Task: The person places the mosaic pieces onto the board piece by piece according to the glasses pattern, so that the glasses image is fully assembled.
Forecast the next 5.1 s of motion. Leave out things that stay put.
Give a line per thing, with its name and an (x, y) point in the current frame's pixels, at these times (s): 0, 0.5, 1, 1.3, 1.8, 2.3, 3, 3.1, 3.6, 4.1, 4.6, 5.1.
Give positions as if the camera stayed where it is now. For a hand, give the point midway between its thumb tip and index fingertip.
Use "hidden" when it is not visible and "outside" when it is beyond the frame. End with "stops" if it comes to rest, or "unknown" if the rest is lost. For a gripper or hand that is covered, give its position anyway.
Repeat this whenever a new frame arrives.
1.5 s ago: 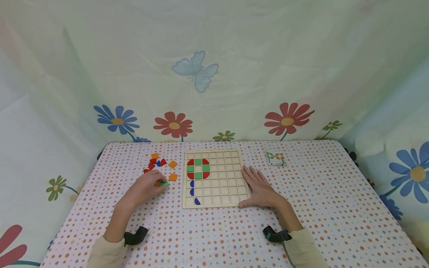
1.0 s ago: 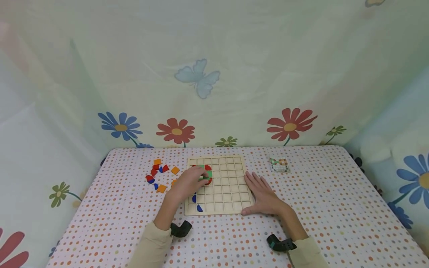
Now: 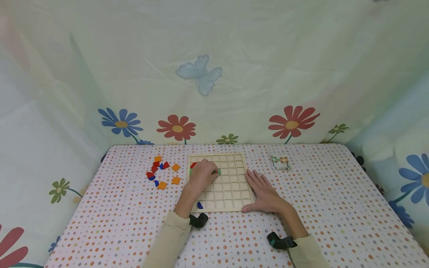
red quarter-circle tile: (149, 174) (149, 174) (149, 174) (149, 174) (149, 174) (150, 172) (151, 164) (153, 161) (165, 163) (170, 166) (183, 167) (221, 163)
left hand: (228, 175) (226, 174) (211, 163) (177, 163) (160, 170) (160, 174) (161, 165) (166, 163) (179, 164) (182, 166) (196, 167) (233, 164)

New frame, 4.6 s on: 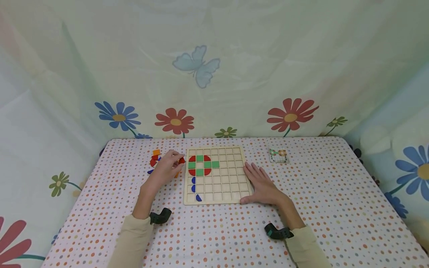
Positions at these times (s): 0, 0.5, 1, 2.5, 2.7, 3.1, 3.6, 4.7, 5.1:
red quarter-circle tile: (182, 161) (219, 156) (223, 157) stops
orange square tile: (161, 179) (161, 179) (161, 179) (161, 179) (161, 179) (161, 179) (161, 179) (164, 176) (169, 170)
left hand: (195, 161) (232, 158) (233, 160) (179, 160) (159, 163) (168, 174) (171, 179) (174, 177) (180, 171)

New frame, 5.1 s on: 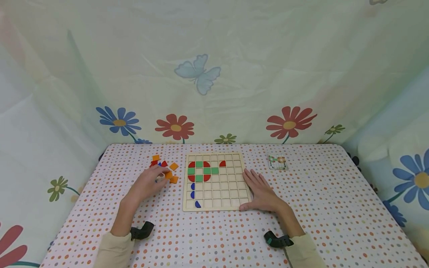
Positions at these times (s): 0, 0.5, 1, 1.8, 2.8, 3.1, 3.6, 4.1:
orange square tile: (168, 175) (197, 175) (224, 168) stops
left hand: (180, 177) (207, 179) (234, 172) (234, 173) (234, 173) (234, 173) (184, 163) (176, 166)

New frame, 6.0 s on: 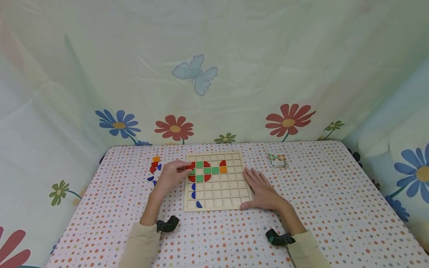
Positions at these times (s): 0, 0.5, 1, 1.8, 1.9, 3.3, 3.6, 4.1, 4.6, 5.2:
red quarter-circle tile: (190, 167) (222, 176) stops
orange square tile: (174, 180) (174, 180) (174, 180) (174, 180) (174, 180) (174, 180) (174, 182) (176, 182) (177, 182) (187, 179)
left hand: (202, 169) (234, 180) (237, 177) (233, 174) (231, 175) (188, 180) (187, 182) (188, 184) (189, 184) (199, 180)

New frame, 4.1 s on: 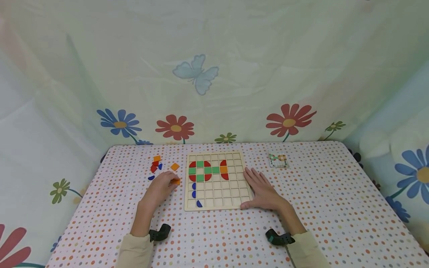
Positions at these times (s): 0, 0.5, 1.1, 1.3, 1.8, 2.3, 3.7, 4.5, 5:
orange square tile: (176, 182) (178, 182) (187, 178) (197, 180) (233, 177) (234, 177) hidden (232, 176) (232, 176)
left hand: (189, 183) (190, 183) (199, 180) (210, 182) (245, 178) (245, 177) (248, 174) (194, 157) (161, 162)

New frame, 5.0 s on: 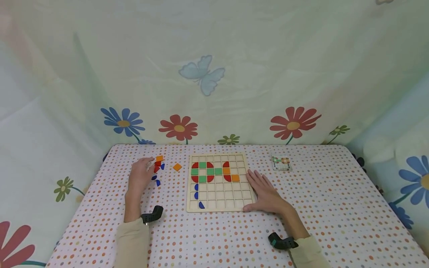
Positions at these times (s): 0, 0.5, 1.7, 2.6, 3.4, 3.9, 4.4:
red quarter-circle tile: (156, 169) (155, 168) (173, 159) (197, 167) (201, 168) (205, 167) (218, 172)
left hand: (164, 162) (168, 168) (186, 160) (210, 168) (215, 170) (217, 169) (231, 172)

